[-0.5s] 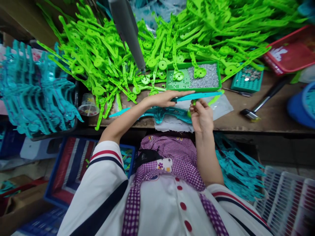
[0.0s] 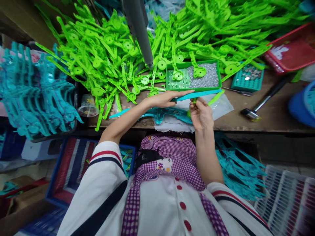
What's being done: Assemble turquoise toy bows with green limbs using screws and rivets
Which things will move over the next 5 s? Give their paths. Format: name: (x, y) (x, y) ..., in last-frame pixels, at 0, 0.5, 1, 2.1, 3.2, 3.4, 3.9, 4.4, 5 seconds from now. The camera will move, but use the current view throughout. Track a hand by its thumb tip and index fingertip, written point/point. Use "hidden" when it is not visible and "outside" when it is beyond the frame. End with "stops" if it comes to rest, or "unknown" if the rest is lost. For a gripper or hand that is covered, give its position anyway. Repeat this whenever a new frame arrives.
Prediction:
turquoise bow top shell: (175, 100) (175, 102) (175, 109) (169, 113) (168, 114) (167, 114) (167, 113) (157, 114) (157, 113)
turquoise bow base with green limbs: (158, 115) (158, 115) (158, 115) (159, 121) (158, 121) (158, 122) (159, 122) (150, 122) (156, 118)
left hand: (174, 104)/(196, 88) (174, 108)/(196, 94) (174, 111)/(194, 104) (178, 116)/(195, 107) (180, 117)/(193, 109) (181, 118)/(193, 110) (180, 118)/(191, 106) (159, 131)/(162, 126) (127, 126)/(124, 125)
right hand: (195, 98)/(196, 100) (194, 107)/(197, 105) (203, 120)/(206, 116) (194, 120)/(196, 122) (194, 122)/(196, 122) (199, 128)/(199, 125) (195, 124)/(199, 117) (179, 117)/(181, 109) (132, 118)/(131, 112)

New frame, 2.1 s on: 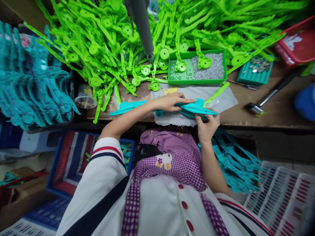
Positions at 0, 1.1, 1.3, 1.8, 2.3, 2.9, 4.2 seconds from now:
turquoise bow top shell: (170, 106) (169, 107) (168, 107) (168, 107) (157, 106) (158, 105) (159, 103)
turquoise bow base with green limbs: (159, 113) (158, 114) (158, 114) (159, 114) (149, 113) (156, 110) (156, 108)
left hand: (179, 110)/(197, 100) (182, 110)/(196, 102) (182, 112)/(195, 103) (181, 112)/(194, 99) (160, 124)/(163, 119) (126, 119)/(124, 118) (127, 118)/(121, 114)
right hand: (196, 113)/(198, 116) (196, 116)/(197, 116) (201, 122)/(201, 119) (197, 117)/(202, 110) (181, 109)/(183, 101) (131, 110)/(130, 104) (135, 112)/(134, 105)

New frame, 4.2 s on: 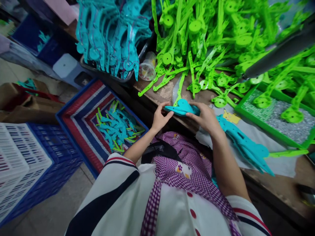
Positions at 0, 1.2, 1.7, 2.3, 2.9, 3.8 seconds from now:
turquoise bow base with green limbs: (221, 128) (212, 130) (214, 128) (214, 129) stops
gray electric screwdriver: (280, 54) (280, 54) (280, 54) (280, 54) outside outside
left hand: (174, 111)/(170, 103) (201, 119)/(205, 114) (203, 119)/(207, 114) (205, 119)/(210, 116) stops
right hand: (186, 112)/(188, 104) (216, 137)/(219, 126) (214, 137)/(226, 126) (304, 87)/outside outside/(314, 59) outside/(299, 69)

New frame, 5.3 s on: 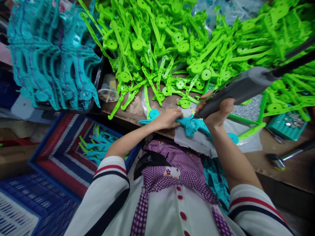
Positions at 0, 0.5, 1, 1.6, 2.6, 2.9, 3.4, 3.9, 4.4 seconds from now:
gray electric screwdriver: (234, 92) (217, 103) (298, 80) (275, 78) (272, 120) (259, 120) (237, 126) (262, 101) (251, 72)
left hand: (179, 123)/(182, 120) (179, 124)/(181, 120) (181, 125)/(183, 117) (181, 124)/(184, 119) (182, 126)/(186, 119) (182, 126)/(186, 119) (183, 126)/(187, 119) (183, 126)/(189, 117) (148, 110)/(144, 107)
right hand: (230, 101)/(204, 99) (210, 109)/(197, 108) (296, 83)/(245, 77) (275, 78)/(248, 83) (262, 130)/(218, 120) (262, 133)/(221, 119) (228, 138)/(209, 126) (260, 113)/(229, 102) (213, 108)/(231, 91)

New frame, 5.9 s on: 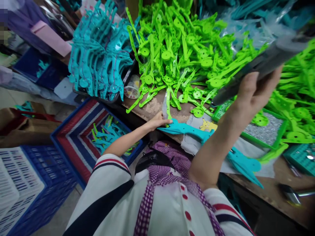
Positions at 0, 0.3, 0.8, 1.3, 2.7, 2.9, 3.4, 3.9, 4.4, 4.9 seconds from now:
gray electric screwdriver: (258, 68) (273, 94) (271, 86) (271, 88) (200, 106) (196, 108) (239, 94) (297, 95) (277, 93) (285, 89)
left hand: (174, 122)/(168, 115) (174, 122)/(168, 115) (175, 122)/(168, 116) (175, 122)/(168, 115) (174, 122)/(172, 117) (175, 122)/(172, 117) (173, 121)/(170, 116) (162, 131)/(163, 128) (163, 131)/(161, 129) (164, 129)/(161, 128)
right hand: (255, 76)/(277, 56) (250, 89)/(255, 89) (270, 81)/(258, 86) (270, 83)/(256, 88) (176, 115)/(173, 109) (173, 117)/(172, 112) (223, 97)/(208, 98) (283, 92)/(267, 95) (271, 88)/(258, 92) (281, 84)/(265, 87)

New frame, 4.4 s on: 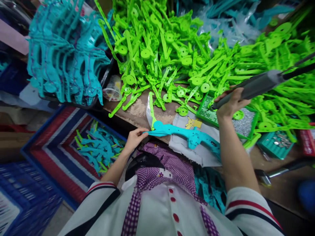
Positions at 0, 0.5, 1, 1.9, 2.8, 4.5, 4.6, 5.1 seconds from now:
turquoise bow base with green limbs: (192, 144) (192, 143) (198, 140) (192, 141) stops
gray electric screwdriver: (249, 89) (254, 86) (196, 113) (176, 112) (183, 116) (167, 115) (167, 115) (161, 112)
left hand: (149, 133)/(148, 131) (150, 132)/(147, 130) (154, 129)/(152, 128) (154, 130)/(152, 128) (156, 131)/(152, 130) (153, 127)/(152, 128) stops
right hand: (243, 86)/(233, 89) (250, 82)/(238, 85) (190, 123)/(175, 110) (169, 119)/(161, 112) (173, 124)/(162, 114) (153, 124)/(153, 117) (153, 124)/(153, 117) (145, 120)/(150, 115)

